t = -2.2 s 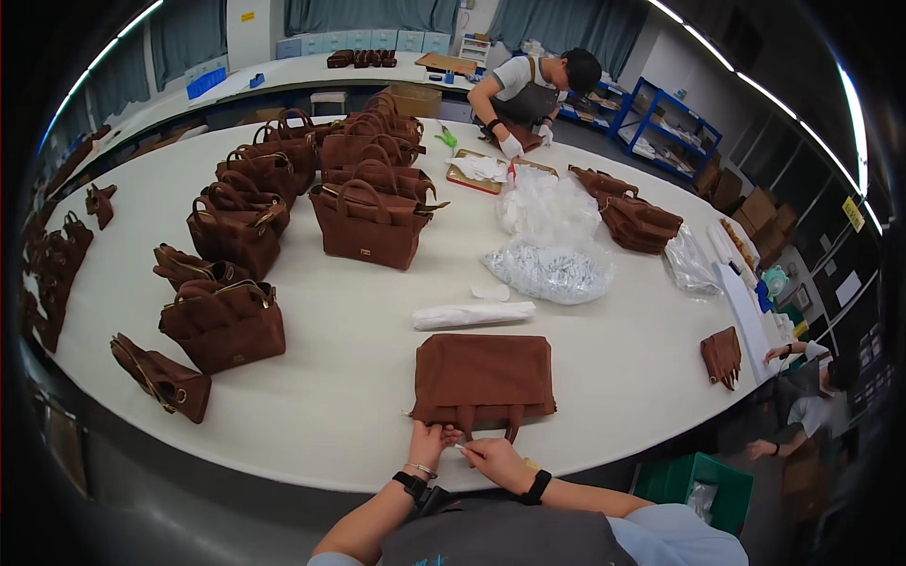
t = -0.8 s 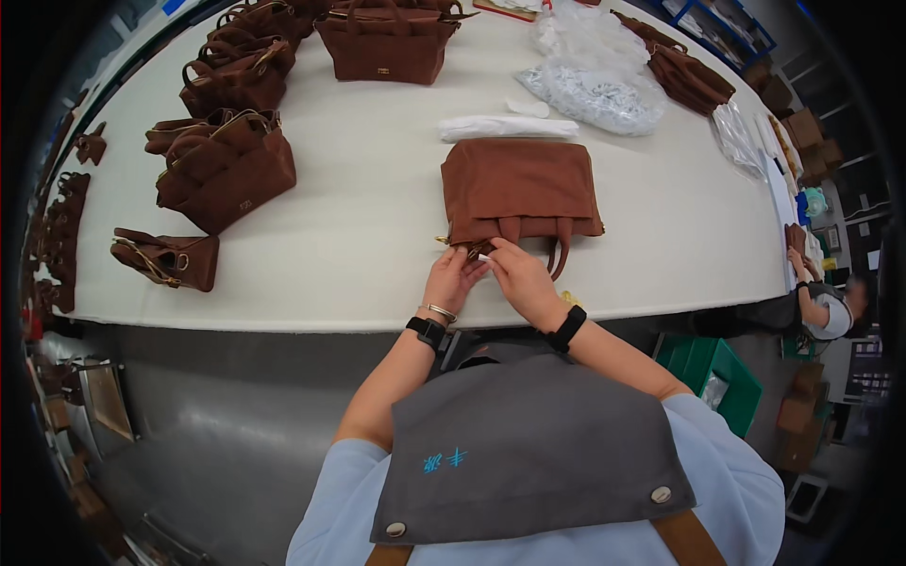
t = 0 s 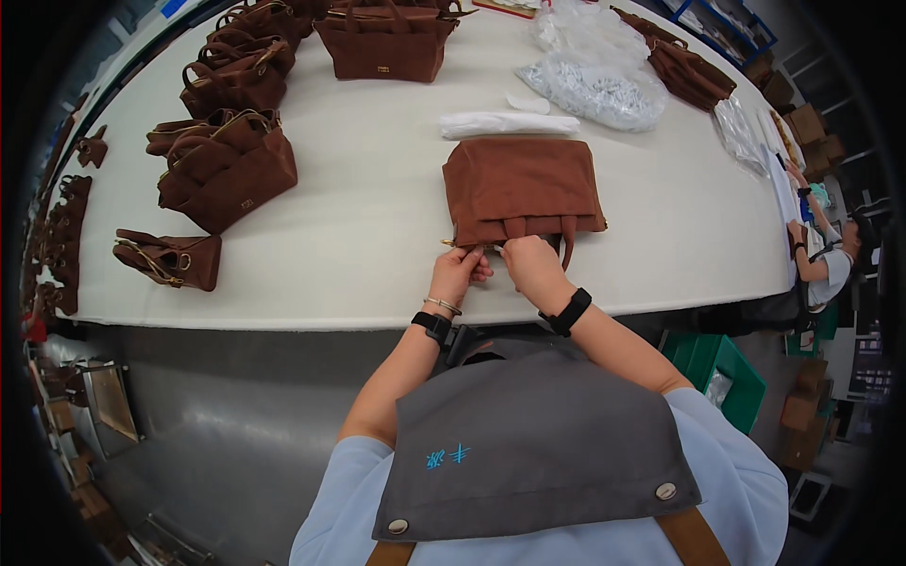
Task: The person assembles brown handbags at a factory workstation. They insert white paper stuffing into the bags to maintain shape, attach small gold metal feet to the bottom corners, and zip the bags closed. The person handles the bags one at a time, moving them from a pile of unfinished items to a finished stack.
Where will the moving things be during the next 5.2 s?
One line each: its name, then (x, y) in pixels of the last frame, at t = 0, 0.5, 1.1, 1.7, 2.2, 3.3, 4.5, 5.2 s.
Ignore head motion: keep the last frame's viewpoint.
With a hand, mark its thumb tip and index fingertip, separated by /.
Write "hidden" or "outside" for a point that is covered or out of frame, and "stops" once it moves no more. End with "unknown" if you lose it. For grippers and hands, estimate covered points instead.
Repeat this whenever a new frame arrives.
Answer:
brown handbag: (521, 190) (523, 189) (522, 188) (522, 192) (520, 188) (507, 208) (504, 216) (498, 212)
left hand: (479, 247)/(482, 259) (479, 251)/(484, 261) (476, 253)/(485, 259) (474, 244)/(477, 248) (461, 246)/(453, 226) (438, 277)/(454, 274) (427, 294)/(440, 292) (518, 309)/(520, 293)
right hand: (504, 255)/(512, 263) (502, 251)/(501, 258) (491, 250)/(493, 264) (497, 288)/(502, 269) (552, 278)/(545, 270) (576, 177)/(571, 162) (572, 184)/(572, 159) (631, 209)/(629, 203)

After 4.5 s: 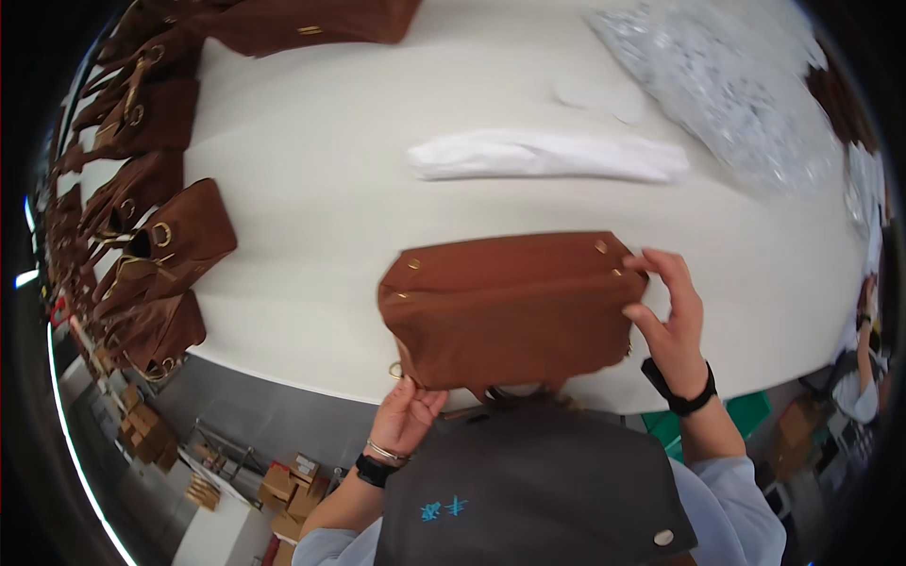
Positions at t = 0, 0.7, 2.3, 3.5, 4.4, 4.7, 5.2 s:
brown handbag: (510, 314) (508, 286) (525, 287) (515, 350) (512, 359) (515, 368) (513, 354)
white paper handle wrap: hidden hidden (524, 363) (526, 422) (517, 410) (515, 413) (506, 410)
left hand: (405, 383)/(423, 369) (512, 394)/(517, 382) (519, 380)/(531, 365) (509, 399)/(507, 389) (503, 397)/(504, 392) (515, 414)/(506, 408) (510, 404)/(504, 402)
right hand: (626, 307)/(646, 254) (690, 363)/(695, 347) (541, 385)/(533, 379) (529, 422)/(523, 431) (523, 416)/(534, 416) (521, 418)/(536, 420) (519, 412)/(517, 406)

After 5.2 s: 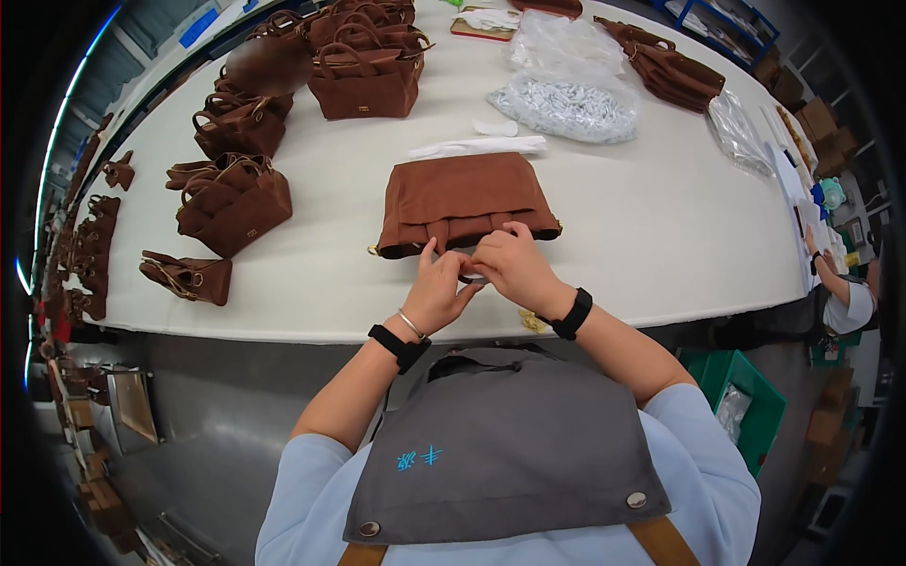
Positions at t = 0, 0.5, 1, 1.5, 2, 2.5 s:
brown handbag: (464, 204) (464, 213) (462, 224) (551, 214) (698, 216) (704, 207)
white paper handle wrap: (473, 277) (483, 295) (476, 314) (575, 304) (710, 275) hidden
left hand: (477, 288)/(469, 267) (473, 308)/(469, 294) (398, 228)/(374, 216) (506, 211)/(489, 190) (470, 191)/(458, 180) (204, 202)/(195, 185)
right hand: (480, 264)/(478, 261) (520, 241)/(525, 244) (484, 289)/(493, 306) (582, 281)/(585, 294) (713, 265)/(714, 274) (699, 261)/(703, 264)

